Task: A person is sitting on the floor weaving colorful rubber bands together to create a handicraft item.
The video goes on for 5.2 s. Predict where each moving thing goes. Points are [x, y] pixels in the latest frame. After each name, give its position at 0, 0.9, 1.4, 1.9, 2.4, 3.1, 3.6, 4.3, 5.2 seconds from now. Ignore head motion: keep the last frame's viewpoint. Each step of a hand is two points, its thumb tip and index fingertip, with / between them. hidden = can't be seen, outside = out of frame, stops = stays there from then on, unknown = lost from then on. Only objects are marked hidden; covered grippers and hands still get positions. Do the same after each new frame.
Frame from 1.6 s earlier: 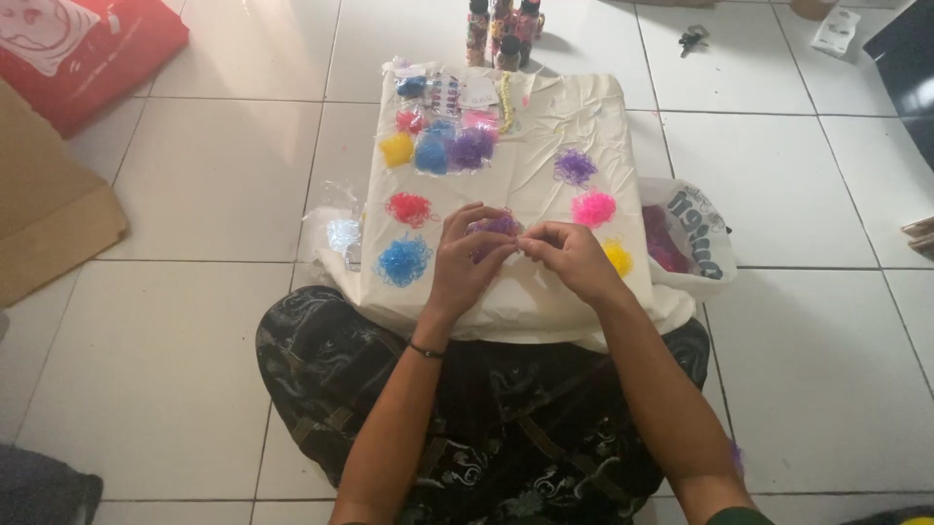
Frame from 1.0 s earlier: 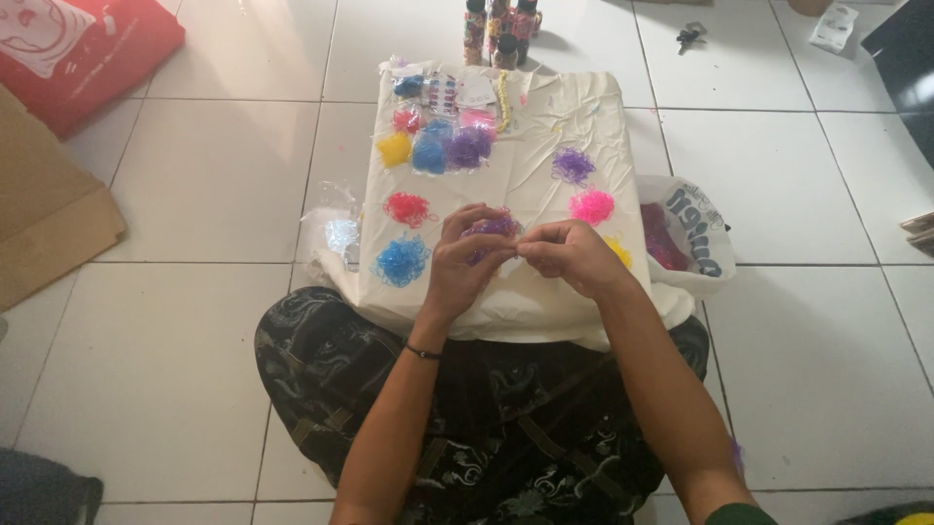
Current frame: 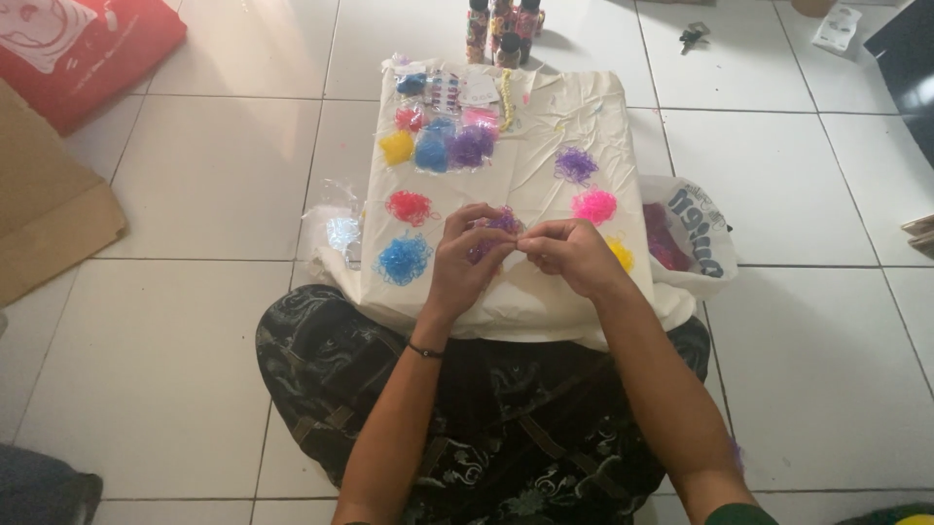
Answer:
left hand: [514, 245]/[514, 238] [487, 233]/[493, 221] [494, 233]/[494, 215] [522, 259]/[512, 215] [517, 254]/[508, 217] [518, 248]/[507, 217] [517, 248]/[506, 218] [500, 243]/[502, 214] [493, 248]/[506, 216]
right hand: [526, 243]/[523, 244] [593, 156]/[598, 152] [571, 181]/[576, 169] [555, 258]/[533, 248] [568, 274]/[570, 269] [578, 283]/[578, 273] [590, 281]/[589, 275] [523, 249]/[519, 208] [528, 235]/[523, 218]

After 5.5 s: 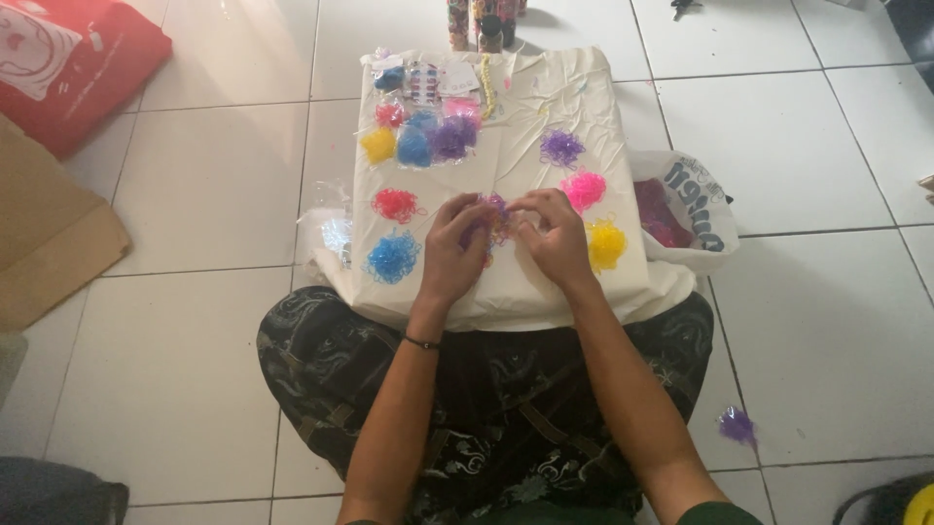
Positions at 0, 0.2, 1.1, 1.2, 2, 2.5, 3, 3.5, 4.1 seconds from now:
left hand: [484, 225]/[495, 204] [491, 229]/[499, 213] [497, 236]/[493, 203] [503, 236]/[501, 208] [505, 234]/[503, 227] [509, 232]/[505, 227] [510, 233]/[510, 220] [501, 231]/[498, 206] [502, 231]/[497, 201]
right hand: [518, 221]/[508, 208] [513, 241]/[506, 232] [507, 226]/[508, 223] [509, 226]/[508, 224] [513, 233]/[510, 229] [513, 234]/[509, 229] [537, 234]/[540, 228] [613, 229]/[602, 222] [571, 262]/[574, 230]

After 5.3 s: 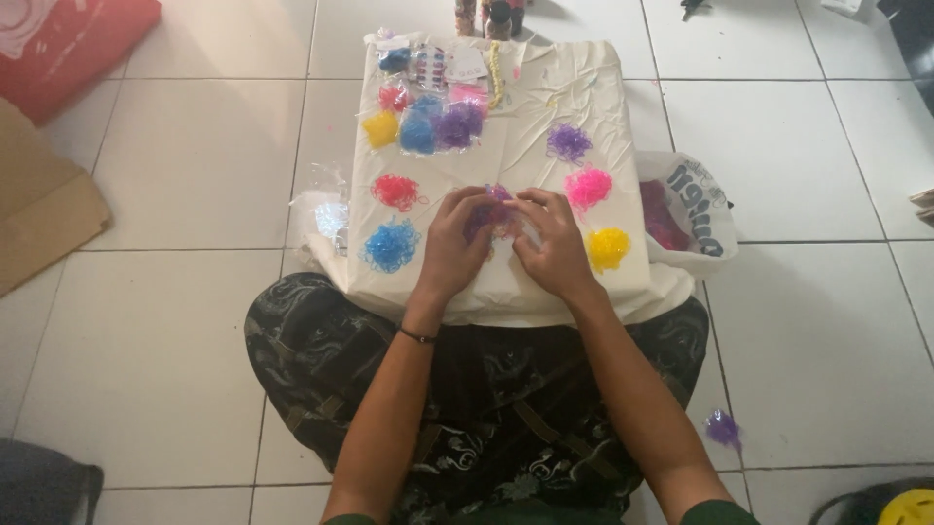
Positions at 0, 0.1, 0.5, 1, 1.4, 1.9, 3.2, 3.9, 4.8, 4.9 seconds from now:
left hand: [493, 226]/[496, 199] [483, 222]/[498, 199] [485, 222]/[499, 203] [513, 232]/[507, 226] [501, 222]/[500, 221] [510, 229]/[505, 227] [505, 232]/[503, 227] [513, 235]/[514, 229] [493, 219]/[495, 207] [486, 216]/[490, 202]
right hand: [517, 235]/[503, 203] [508, 246]/[500, 230] [495, 253]/[499, 247] [515, 228]/[514, 223] [517, 227]/[515, 220] [515, 232]/[516, 224] [601, 230]/[603, 229] [515, 242]/[520, 227] [579, 135]/[581, 136] [580, 137]/[576, 126]

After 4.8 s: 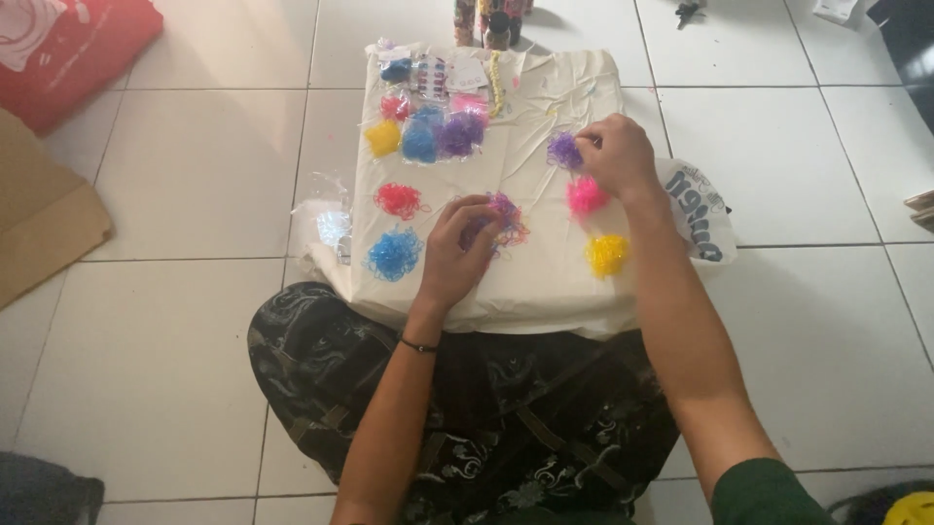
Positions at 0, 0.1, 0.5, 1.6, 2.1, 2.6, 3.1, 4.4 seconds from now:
multicolored bunch of rubber bands: [499, 222] [495, 222] [493, 232] [486, 235] [492, 221] [494, 215] [498, 217] [491, 223]
left hand: [497, 224]/[499, 211] [490, 221]/[494, 206] [465, 218]/[474, 195] [463, 216]/[476, 201] [494, 215]/[490, 201] [495, 205]/[495, 200] [495, 208]/[493, 204] [474, 215]/[475, 206]
right hand: [581, 139]/[583, 140] [582, 141]/[578, 130] [517, 225]/[510, 198] [504, 236]/[497, 228] [511, 219]/[507, 213] [506, 219]/[501, 214] [515, 213]/[508, 201] [579, 152]/[581, 149]

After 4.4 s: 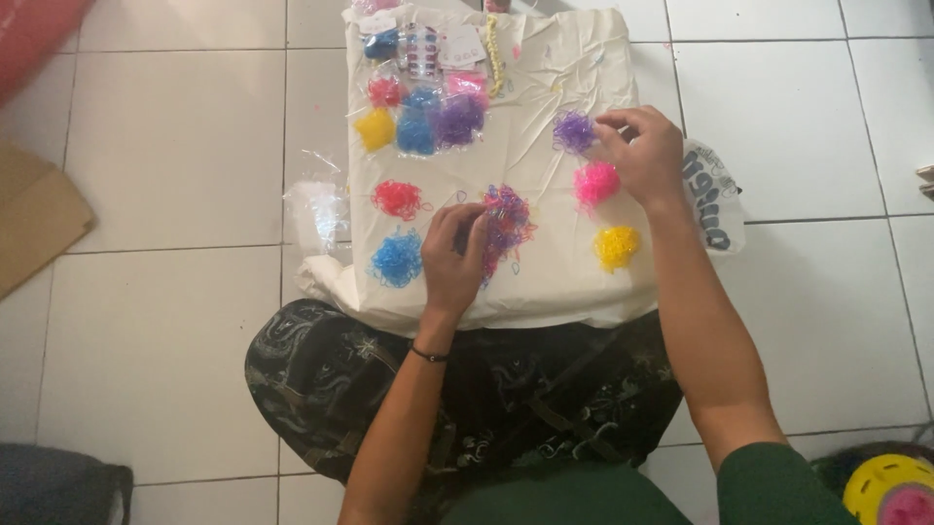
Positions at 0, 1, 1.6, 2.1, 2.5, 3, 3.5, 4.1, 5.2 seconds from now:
left hand: [486, 217]/[486, 206] [473, 214]/[491, 196] [501, 226]/[502, 214] [520, 231]/[512, 225] [507, 223]/[504, 220] [507, 220]/[504, 220] [509, 219]/[507, 218] [500, 219]/[500, 215] [492, 216]/[494, 209]
right hand: [598, 127]/[600, 121] [511, 251]/[511, 232] [519, 238]/[518, 232] [518, 237]/[517, 231] [524, 231]/[518, 224] [541, 222]/[534, 215] [529, 232]/[521, 228] [510, 232]/[503, 227] [595, 164]/[598, 156]

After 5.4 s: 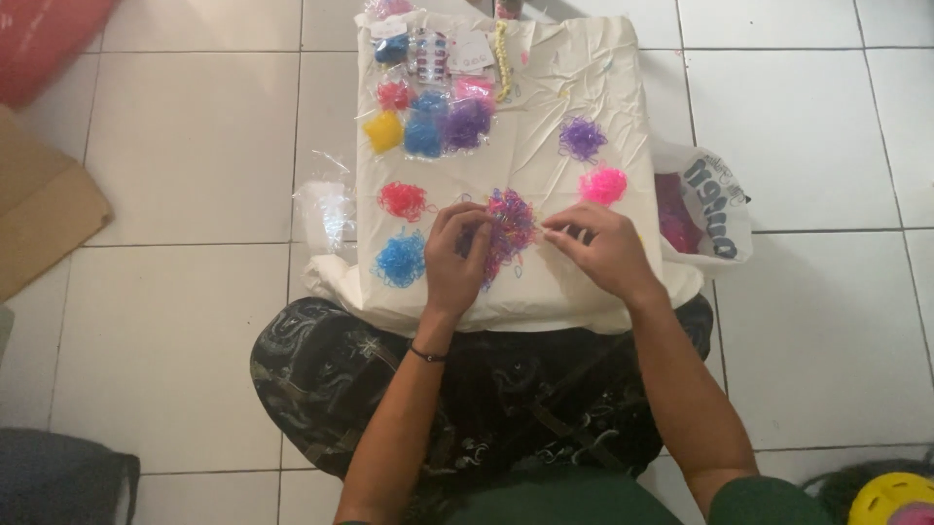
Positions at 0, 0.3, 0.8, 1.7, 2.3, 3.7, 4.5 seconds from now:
left hand: [487, 222]/[492, 216] [488, 223]/[494, 216] [488, 224]/[493, 216] [514, 239]/[507, 227] [503, 227]/[501, 227] stops
right hand: [551, 238]/[547, 225] [519, 246]/[520, 235] [518, 241]/[512, 231] [514, 233]/[512, 230] [516, 234]/[515, 228] [518, 236]/[514, 228] [526, 224]/[523, 216]

